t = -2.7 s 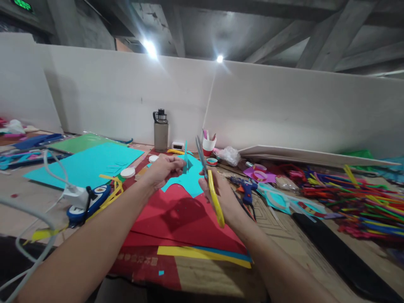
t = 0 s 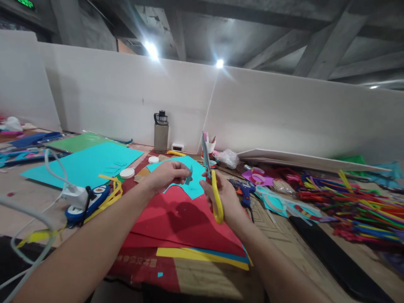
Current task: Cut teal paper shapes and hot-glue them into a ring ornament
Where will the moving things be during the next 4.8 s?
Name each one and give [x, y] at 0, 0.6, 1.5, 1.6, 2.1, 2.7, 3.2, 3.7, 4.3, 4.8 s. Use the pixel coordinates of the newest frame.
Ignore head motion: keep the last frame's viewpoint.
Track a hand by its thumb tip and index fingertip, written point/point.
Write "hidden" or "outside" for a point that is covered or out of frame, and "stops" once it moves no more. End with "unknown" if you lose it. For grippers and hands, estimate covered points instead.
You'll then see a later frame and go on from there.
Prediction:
scissors with yellow and red handles: [211, 177] [211, 176] [218, 171] [217, 173] [203, 184] [203, 185] [203, 185] [203, 184] [222, 171] [214, 174]
small teal paper strip: [190, 173] [199, 186] [197, 174] [195, 170] [186, 159] [185, 160] [185, 160] [185, 160] [199, 175] [203, 182]
left hand: [192, 174]/[188, 176] [195, 189]/[196, 193] [197, 171]/[193, 176] [194, 167]/[191, 171] [183, 158]/[183, 159] [183, 159]/[184, 159] [182, 159]/[184, 158] [183, 158]/[183, 158] [203, 175]/[205, 176] [204, 184]/[204, 185]
right hand: [199, 182]/[202, 176] [199, 187]/[203, 173] [206, 176]/[210, 169] [204, 177]/[208, 169] [196, 188]/[196, 189] [195, 188]/[197, 190] [195, 188]/[196, 191] [195, 188]/[196, 190] [206, 177]/[213, 165] [204, 182]/[207, 168]

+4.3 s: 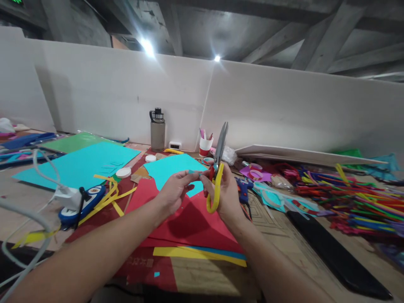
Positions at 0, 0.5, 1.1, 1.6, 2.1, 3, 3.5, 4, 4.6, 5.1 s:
scissors with yellow and red handles: [218, 168] [211, 172] [202, 180] [201, 181] [201, 180] [202, 182] [199, 186] [204, 182] [185, 215] [186, 216]
small teal paper strip: [195, 173] [199, 180] [187, 162] [185, 161] [185, 161] [183, 166] [173, 168] [173, 167] [169, 158] [166, 153]
left hand: [199, 173]/[201, 174] [200, 182]/[200, 183] [185, 161]/[185, 164] [183, 160]/[184, 162] [184, 160]/[184, 163] [183, 165]/[180, 167] [173, 166]/[168, 169] [173, 162]/[170, 166] [170, 152]/[169, 156] [167, 152]/[165, 155]
right hand: [202, 175]/[209, 163] [200, 181]/[204, 166] [194, 183]/[196, 184] [193, 183]/[194, 186] [192, 183]/[194, 187] [195, 183]/[195, 186] [193, 192]/[194, 197] [196, 184]/[198, 189] [192, 210]/[186, 202] [186, 186]/[185, 184]

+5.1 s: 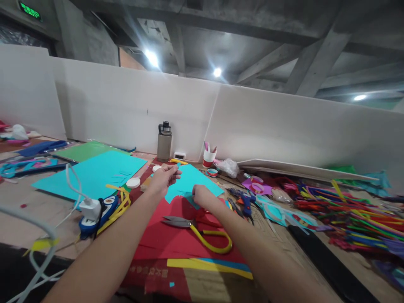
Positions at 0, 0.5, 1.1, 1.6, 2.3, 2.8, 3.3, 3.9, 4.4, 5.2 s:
small teal paper strip: [178, 167] [164, 158] [165, 160] [165, 160] [168, 161] [167, 161] [169, 161] [164, 158] [164, 157] [175, 163]
left hand: [179, 165]/[177, 168] [165, 159]/[164, 160] [168, 162]/[164, 164] [167, 162]/[163, 164] [170, 163]/[167, 165] [170, 162]/[167, 165] [171, 162]/[167, 165] [167, 159]/[163, 162] [168, 160]/[165, 161] [179, 166]/[177, 168]
right hand: [194, 197]/[192, 195] [185, 197]/[184, 194] [182, 195]/[180, 196] unknown

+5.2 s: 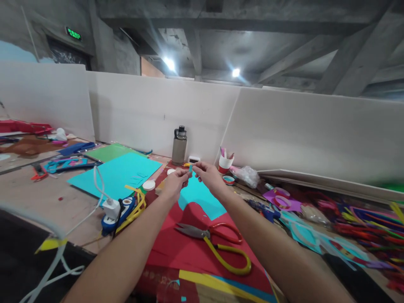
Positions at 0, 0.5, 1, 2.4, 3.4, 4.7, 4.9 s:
scissors with yellow and red handles: [209, 237] [209, 237] [209, 237] [207, 236] [227, 208] stops
small teal paper strip: [190, 169] [190, 169] [191, 170] [190, 167] [197, 179] stops
right hand: [193, 167]/[191, 168] [195, 169]/[196, 172] [200, 166]/[197, 172] [222, 249]/[208, 228] [223, 216]/[220, 210] [224, 217]/[222, 216] [224, 217]/[223, 216]

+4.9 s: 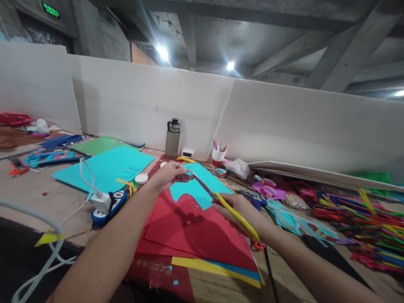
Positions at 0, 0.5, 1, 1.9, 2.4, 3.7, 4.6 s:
left hand: [191, 169]/[183, 171] [192, 170]/[184, 172] [192, 171]/[186, 174] [189, 177]/[185, 178] stops
right hand: [215, 206]/[214, 206] [216, 207]/[214, 207] [218, 203]/[216, 199] [218, 206]/[218, 208] [218, 208]/[219, 209] [219, 208]/[221, 211] [218, 207]/[222, 213]

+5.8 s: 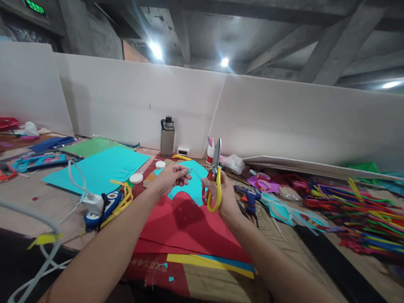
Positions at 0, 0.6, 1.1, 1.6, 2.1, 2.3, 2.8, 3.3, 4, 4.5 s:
scissors with yellow and red handles: [216, 174] [213, 178] [218, 175] [217, 177] [206, 185] [204, 187] stops
small teal paper strip: [191, 172] [196, 180] [202, 179] [201, 180] [188, 170] stops
left hand: [190, 169]/[188, 173] [196, 175]/[194, 177] [195, 181]/[191, 178] [203, 179]/[197, 185] [190, 167]/[183, 171] [190, 168]/[184, 171] [190, 171]/[186, 173] stops
right hand: [204, 177]/[209, 171] [203, 186]/[206, 178] [208, 181]/[211, 172] [206, 182]/[211, 174] [198, 190]/[199, 187] [196, 193]/[196, 192] [196, 193]/[199, 196] stops

